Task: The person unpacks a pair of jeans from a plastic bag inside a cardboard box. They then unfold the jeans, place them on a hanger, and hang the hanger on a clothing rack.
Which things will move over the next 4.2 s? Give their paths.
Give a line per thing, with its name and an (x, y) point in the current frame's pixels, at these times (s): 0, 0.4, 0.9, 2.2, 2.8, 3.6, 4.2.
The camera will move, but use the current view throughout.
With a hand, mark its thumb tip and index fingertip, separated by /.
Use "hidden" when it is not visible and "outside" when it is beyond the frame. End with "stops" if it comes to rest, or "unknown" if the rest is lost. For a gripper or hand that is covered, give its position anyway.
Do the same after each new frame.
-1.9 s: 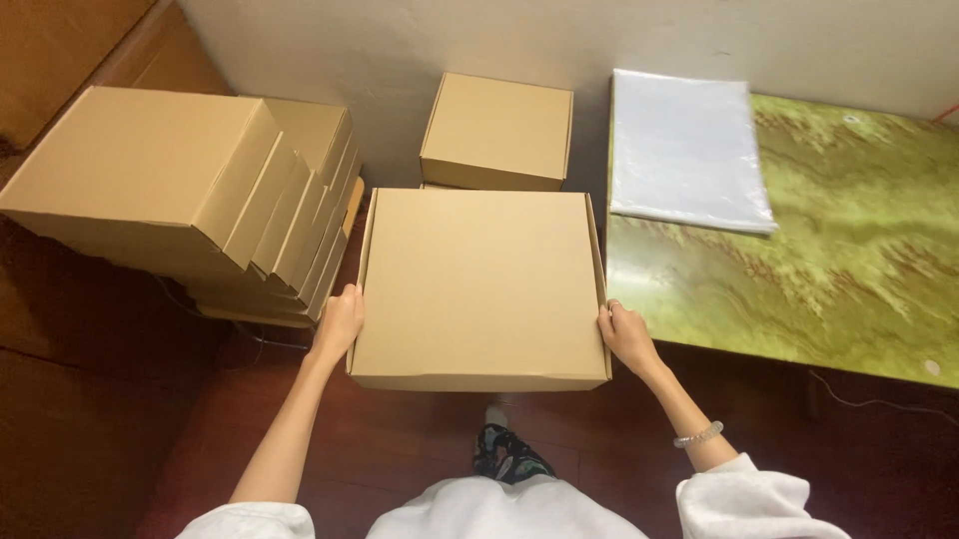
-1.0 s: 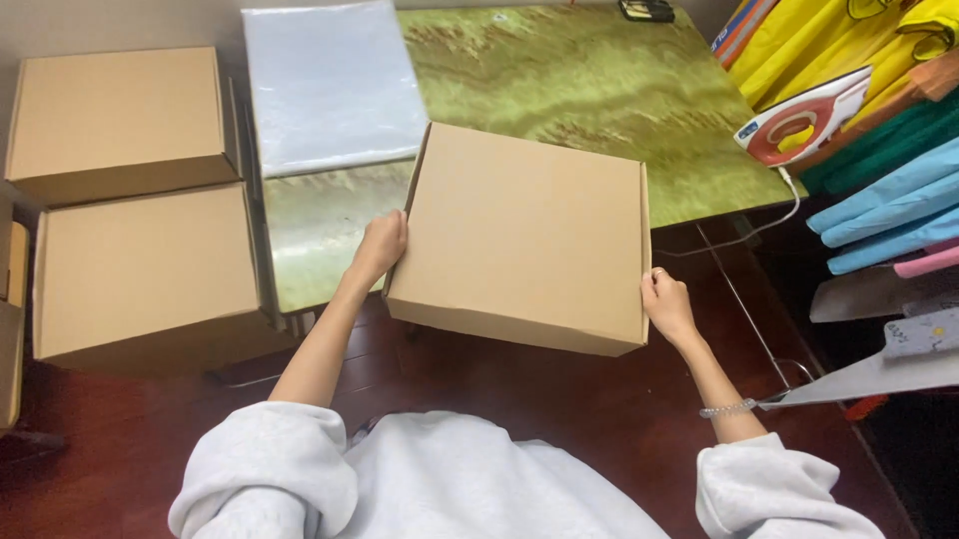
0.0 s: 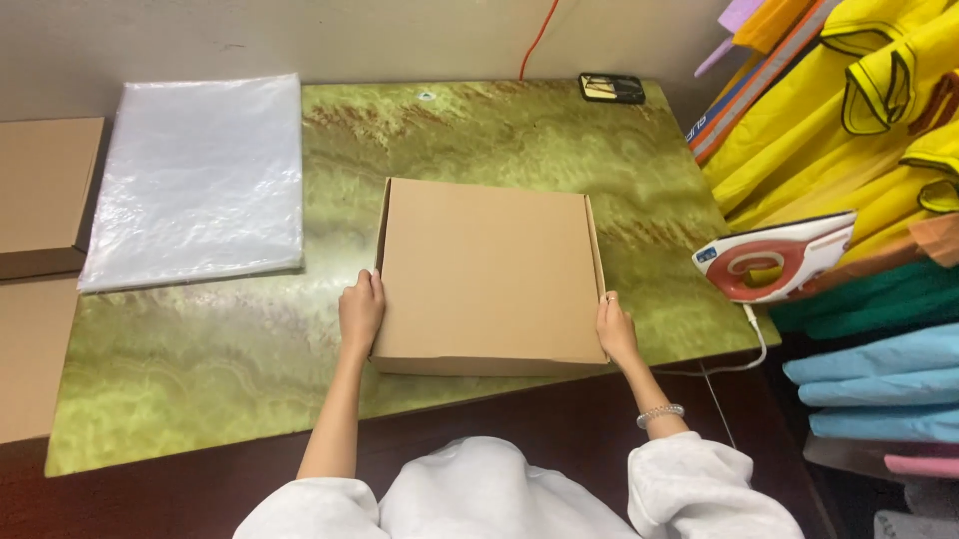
brown cardboard box with hinged lid: (489, 275) (493, 249) (492, 249) (507, 247) (489, 243) (513, 230) (502, 180)
left hand: (375, 275)/(372, 289) (395, 256)/(392, 274) (413, 330)/(408, 327) (422, 315)/(425, 336) (425, 335)/(412, 343) (390, 143)/(386, 137) (365, 24)/(359, 12)
right hand: (604, 300)/(602, 301) (609, 255)/(605, 260) (638, 286)/(614, 296) (667, 267)/(645, 294) (628, 298)/(628, 285) (687, 116)/(686, 108) (647, 44)/(661, 24)

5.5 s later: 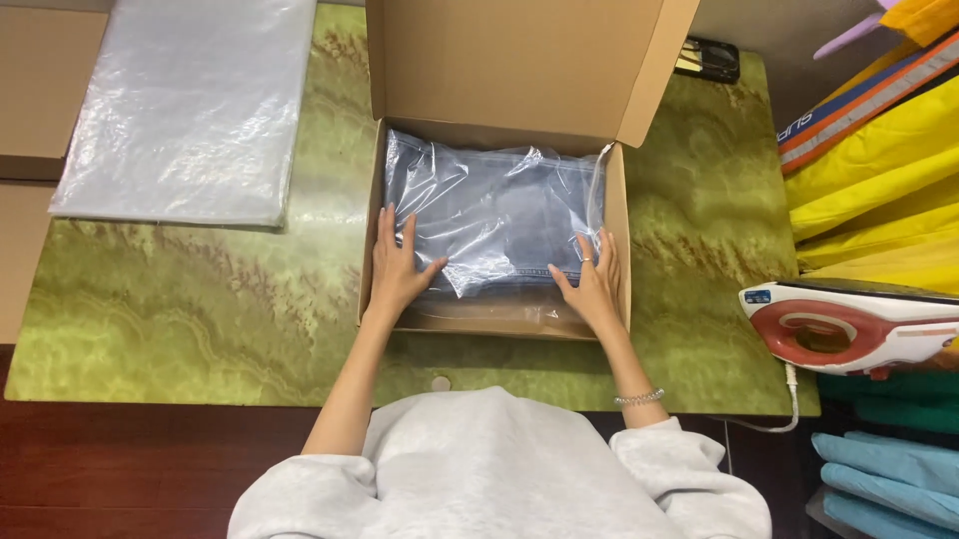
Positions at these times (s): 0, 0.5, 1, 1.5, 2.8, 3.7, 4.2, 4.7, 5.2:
brown cardboard box with hinged lid: (502, 180) (502, 180) (502, 180) (502, 180) (522, 193) (551, 212) stops
clear plastic zip bag: (498, 225) (496, 223) (502, 224) (509, 223) (612, 226) (569, 328) (552, 341) (547, 323) (549, 327)
blue jeans: (494, 214) (493, 214) (497, 214) (505, 215) (592, 222) (555, 320) (548, 335) (545, 320) (552, 323)
left hand: (446, 261)/(414, 216) (451, 272)/(408, 215) (447, 270)/(410, 219) (451, 258)/(417, 216) (366, 269)/(355, 262) (447, 344)/(441, 323) (458, 388)/(465, 372) (451, 379)/(484, 346) (496, 379)/(519, 344)
right hand: (551, 267)/(579, 236) (551, 251)/(605, 235) (561, 210)/(589, 224) (582, 203)/(580, 216) (718, 195)/(670, 180) (611, 356)/(569, 342) (654, 418)/(595, 397) (692, 378)/(688, 378) (701, 390)/(695, 380)

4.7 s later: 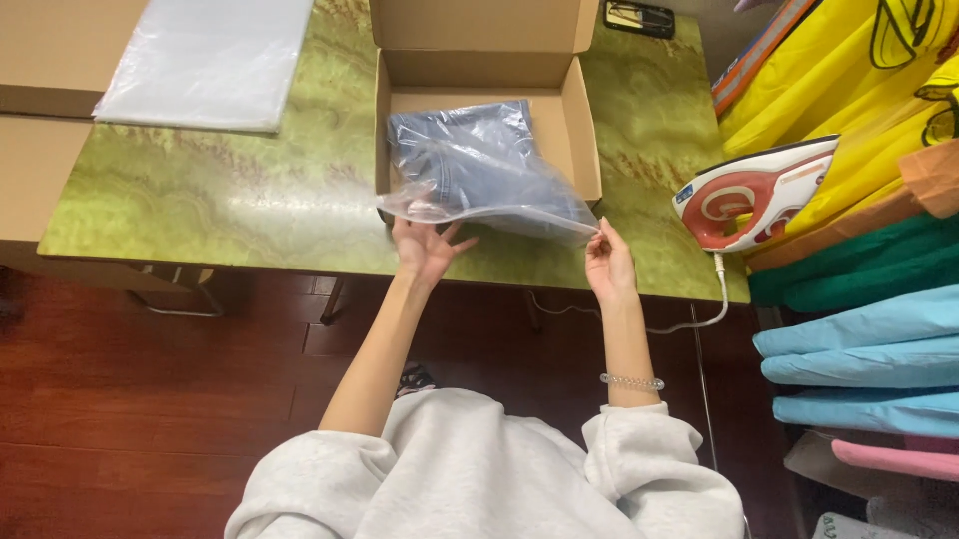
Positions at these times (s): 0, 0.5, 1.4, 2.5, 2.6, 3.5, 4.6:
left hand: (395, 200)/(426, 189) (429, 196)/(456, 189) (553, 224)/(556, 205) (599, 246)/(592, 242) (601, 247)/(597, 241) (596, 249)/(592, 233) (495, 201)/(484, 205)
right hand: (602, 219)/(602, 225) (599, 211)/(596, 206) (595, 224)/(596, 224) (612, 237)/(606, 246) (611, 235)/(607, 244) (609, 231)/(601, 239) (615, 190)/(608, 197)

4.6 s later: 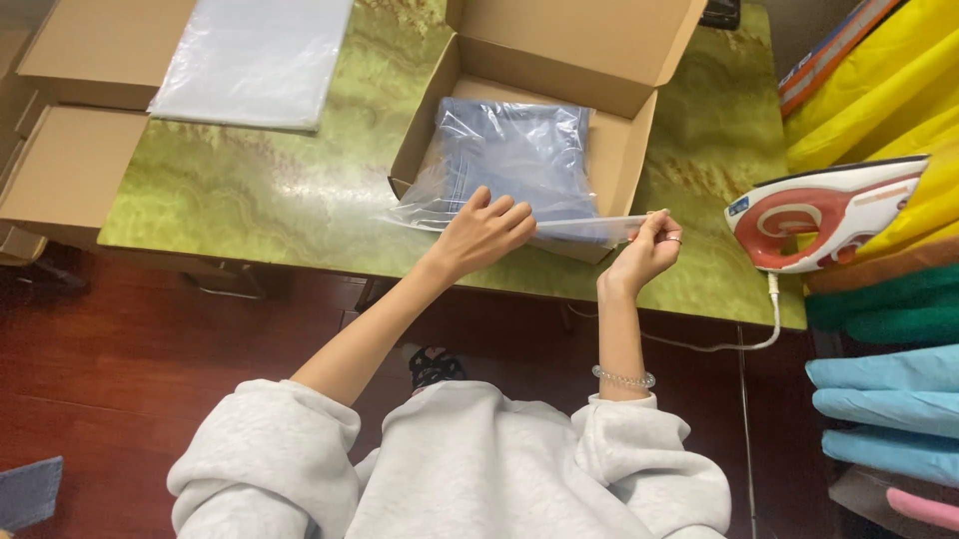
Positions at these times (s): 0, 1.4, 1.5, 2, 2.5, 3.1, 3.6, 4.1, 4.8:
clear plastic zip bag: (509, 172) (524, 182) (524, 179) (521, 189) (521, 193) (520, 197) (524, 190) (525, 192) (595, 139)
blue jeans: (514, 165) (514, 165) (514, 165) (514, 165) (514, 165) (514, 165) (523, 173) (523, 171) (574, 129)
left hand: (531, 222)/(520, 226) (425, 234)/(423, 236) (430, 223)/(429, 225) (478, 247)/(452, 253) (481, 272)/(463, 261) (468, 221)/(462, 223) (470, 230)/(462, 230) (416, 199)/(421, 205) (415, 96)/(399, 97)
right hand: (663, 212)/(654, 219) (684, 233)/(677, 242) (673, 233)/(680, 235) (524, 254)/(522, 255) (537, 270)/(534, 270) (520, 261)/(530, 218) (519, 256)/(500, 194) (536, 216)/(529, 194) (675, 129)/(697, 133)

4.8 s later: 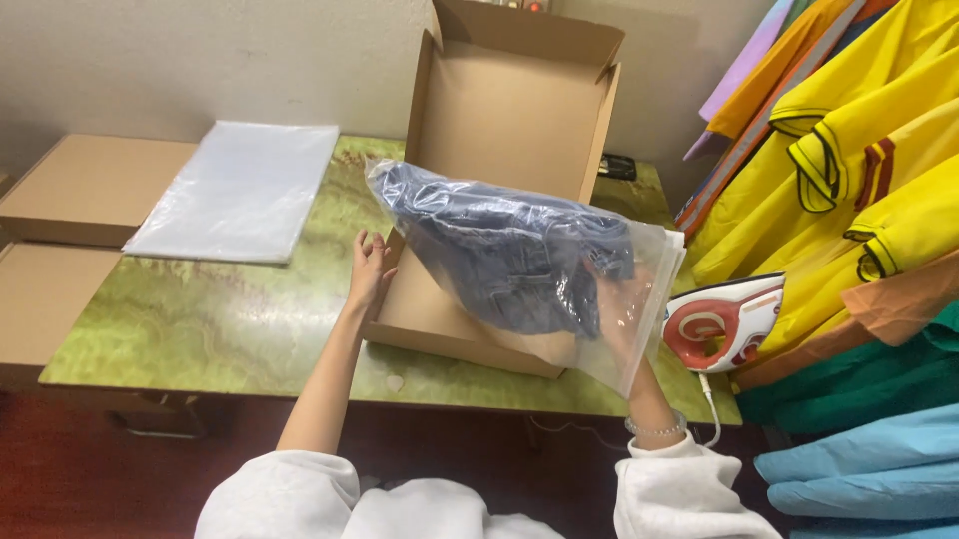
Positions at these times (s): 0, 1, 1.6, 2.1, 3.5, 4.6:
clear plastic zip bag: (524, 262) (447, 225) (407, 231) (431, 262) (229, 435) (229, 435)
blue jeans: (509, 255) (552, 243) (654, 255) (678, 249) outside outside
left hand: (378, 231)/(363, 231) (291, 167)/(298, 182) (250, 206)/(254, 213) (320, 192)/(299, 190) outside outside
right hand: (586, 253)/(604, 255) (658, 228)/(684, 219) (764, 238)/(783, 241) (740, 225)/(745, 226) outside outside

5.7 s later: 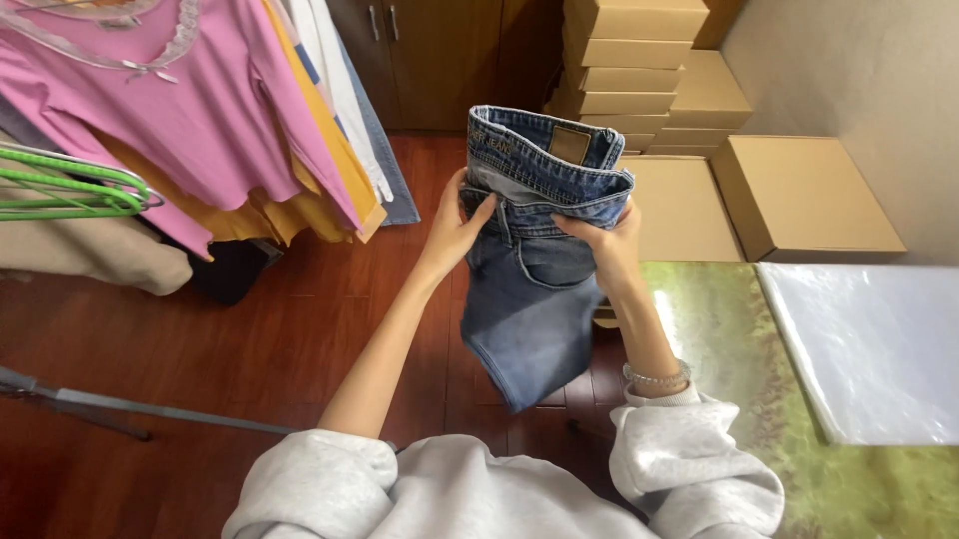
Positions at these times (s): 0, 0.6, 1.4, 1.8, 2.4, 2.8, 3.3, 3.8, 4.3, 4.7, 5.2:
blue jeans: (536, 247) (504, 295) (492, 320) (500, 321) (514, 322) (479, 299) (365, 277) (190, 338) (95, 358) (89, 335) (84, 325)
left hand: (502, 190)/(468, 164) (434, 188)/(443, 176) (517, 267)/(519, 217) (527, 266)/(512, 230) (538, 290)/(536, 240) (372, 225)/(350, 186) (168, 271)/(151, 251) outside outside outside outside
right hand: (544, 225)/(576, 192) (497, 276)/(515, 235) (513, 239)/(523, 234) (517, 240)/(519, 227) (529, 235)/(518, 214) (600, 196)/(579, 164) (493, 175)/(485, 148) (290, 172)/(288, 195) (190, 168)/(206, 186) (187, 165)/(201, 178) (183, 176)/(191, 180)

